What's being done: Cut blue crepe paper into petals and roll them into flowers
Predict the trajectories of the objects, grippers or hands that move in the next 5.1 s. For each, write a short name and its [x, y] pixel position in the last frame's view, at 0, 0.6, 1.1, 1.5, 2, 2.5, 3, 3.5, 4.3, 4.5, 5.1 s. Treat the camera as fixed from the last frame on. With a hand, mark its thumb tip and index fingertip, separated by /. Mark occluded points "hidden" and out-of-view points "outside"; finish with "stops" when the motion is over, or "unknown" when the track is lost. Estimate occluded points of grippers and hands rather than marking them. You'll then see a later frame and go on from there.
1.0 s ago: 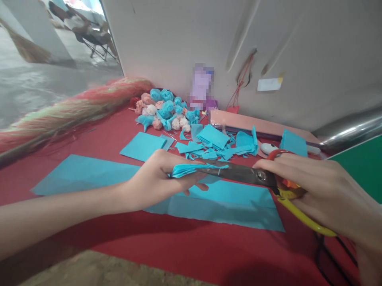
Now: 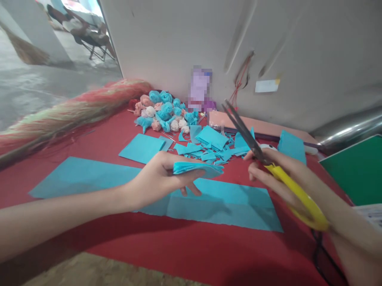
scissors with yellow and red handles: [265, 160] [236, 163] [242, 161] [240, 164] [242, 166] [228, 186] [236, 170] [241, 169] [230, 178] [225, 188] [224, 192]
folded blue crepe paper stack: [197, 168] [201, 183] [207, 180] [212, 193] [212, 204] [211, 236] [208, 206] [209, 202] [188, 144] [188, 146] [194, 161]
left hand: [205, 176]/[215, 175] [200, 181]/[224, 163] [208, 183]/[220, 188] [209, 185]/[217, 172] [212, 197]/[217, 208] [221, 229]/[196, 228] [216, 205]/[190, 209] [217, 218]/[211, 232] [203, 161]/[196, 175] [203, 164]/[194, 180] [209, 181]/[202, 200]
right hand: [248, 165]/[248, 162] [218, 189]/[217, 174] [222, 180]/[223, 167] [223, 183]/[225, 173] [220, 183]/[223, 173] [217, 209]/[215, 195] [217, 192]/[223, 177] [218, 187]/[224, 174] [213, 189]/[207, 182] [212, 198]/[203, 191] [213, 203]/[206, 202]

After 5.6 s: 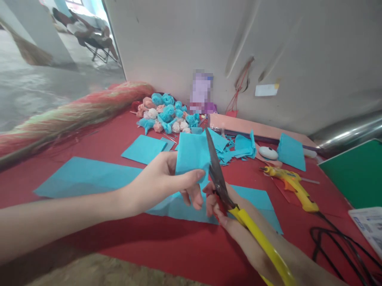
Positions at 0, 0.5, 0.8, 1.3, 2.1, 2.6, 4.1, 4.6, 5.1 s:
folded blue crepe paper stack: [193, 160] [196, 164] [192, 159] [194, 165] [191, 168] [194, 168] [200, 164] [200, 160] [199, 159]
left hand: [209, 175]/[200, 200] [211, 181]/[207, 203] [209, 174]/[204, 200] [211, 183]/[210, 193] [206, 180]/[201, 197] [210, 180]/[205, 200] [208, 175]/[194, 198] [204, 171]/[191, 192] [202, 167]/[188, 198]
right hand: [212, 201]/[206, 203] [215, 209]/[205, 200] [216, 211]/[210, 209] [215, 212]/[210, 215] [211, 220]/[205, 217] unknown

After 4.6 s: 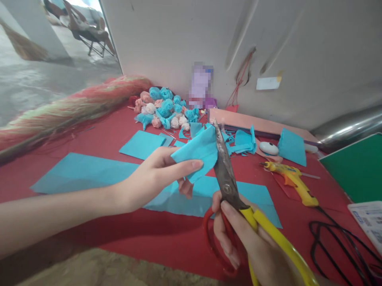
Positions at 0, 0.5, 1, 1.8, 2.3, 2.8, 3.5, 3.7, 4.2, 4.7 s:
scissors with yellow and red handles: [230, 194] [227, 195] [227, 191] [238, 176] [235, 175] [230, 179] [226, 189] [225, 192] [222, 199] [220, 199]
folded blue crepe paper stack: [198, 154] [197, 153] [199, 158] [192, 145] [215, 184] [206, 194] [207, 181] [201, 162] [195, 166] [194, 165]
left hand: [202, 166]/[188, 187] [200, 162]/[184, 193] [202, 167]/[183, 190] [195, 152]/[188, 176] [190, 185]/[215, 164] [206, 178]/[207, 189] [211, 191]/[205, 202] [207, 173]/[199, 183] stops
right hand: [216, 197]/[209, 212] [210, 213]/[206, 211] [215, 202]/[208, 208] [230, 180]/[221, 197] [218, 185]/[238, 220] [214, 197]/[217, 205] unknown

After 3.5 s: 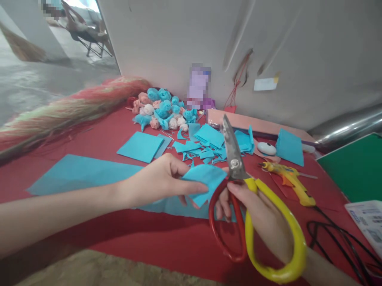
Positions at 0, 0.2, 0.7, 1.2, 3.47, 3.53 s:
scissors with yellow and red handles: [223, 190] [221, 193] [219, 200] [217, 200] [221, 200] [221, 200]
folded blue crepe paper stack: [204, 183] [198, 163] [191, 167] [190, 167] [191, 155] [191, 157]
left hand: [208, 192]/[202, 204] [203, 174]/[196, 184] [204, 174]/[197, 181] [204, 176]/[195, 182] [193, 155]/[189, 167] [194, 157]/[190, 169]

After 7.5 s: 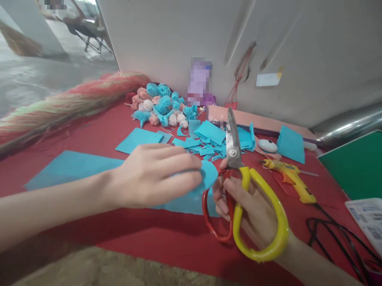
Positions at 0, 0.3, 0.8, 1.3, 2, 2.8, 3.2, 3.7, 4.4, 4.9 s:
scissors with yellow and red handles: [234, 160] [239, 160] [240, 164] [233, 178] [227, 190] [227, 191] [229, 191] [236, 162] [218, 189] [240, 160]
folded blue crepe paper stack: [203, 175] [209, 190] [204, 197] [191, 161] [188, 160] [189, 162] [188, 162] [202, 187] [199, 231] [212, 202]
left hand: [188, 179]/[194, 188] [194, 198]/[203, 207] [215, 210]/[212, 219] [204, 170]/[202, 186] [202, 169]/[198, 184] [205, 169]/[202, 183] [202, 170]/[201, 185] [195, 185]/[201, 184] [200, 202]/[202, 226] [214, 211]/[201, 224]
right hand: [223, 179]/[220, 172] [214, 190]/[221, 172] [213, 199]/[222, 175] [219, 197]/[211, 183] [218, 201]/[209, 195] [215, 197]/[209, 198] [216, 193]/[212, 202] [221, 175]/[217, 178] [210, 231]/[207, 208] [215, 195]/[223, 176]

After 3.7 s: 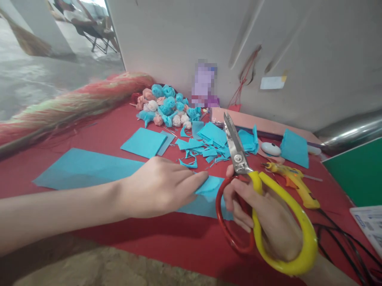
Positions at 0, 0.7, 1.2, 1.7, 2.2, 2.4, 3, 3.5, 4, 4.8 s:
scissors with yellow and red handles: [241, 164] [223, 190] [245, 162] [263, 157] [235, 186] [233, 187] [233, 189] [239, 181] [234, 188] [233, 190]
folded blue crepe paper stack: [207, 188] [204, 232] [217, 203] [206, 181] [196, 164] stops
left hand: [199, 186]/[205, 185] [205, 203]/[207, 226] [219, 212]/[205, 224] [215, 193]/[217, 206] [209, 171]/[206, 183] [208, 168]/[203, 182] stops
right hand: [226, 176]/[221, 179] [214, 232]/[212, 209] [219, 196]/[228, 178] [235, 183]/[234, 168] [223, 201]/[215, 191] [223, 202]/[215, 194] [221, 208]/[213, 196] [223, 201]/[217, 190] [221, 202]/[212, 191] [221, 202]/[214, 197]

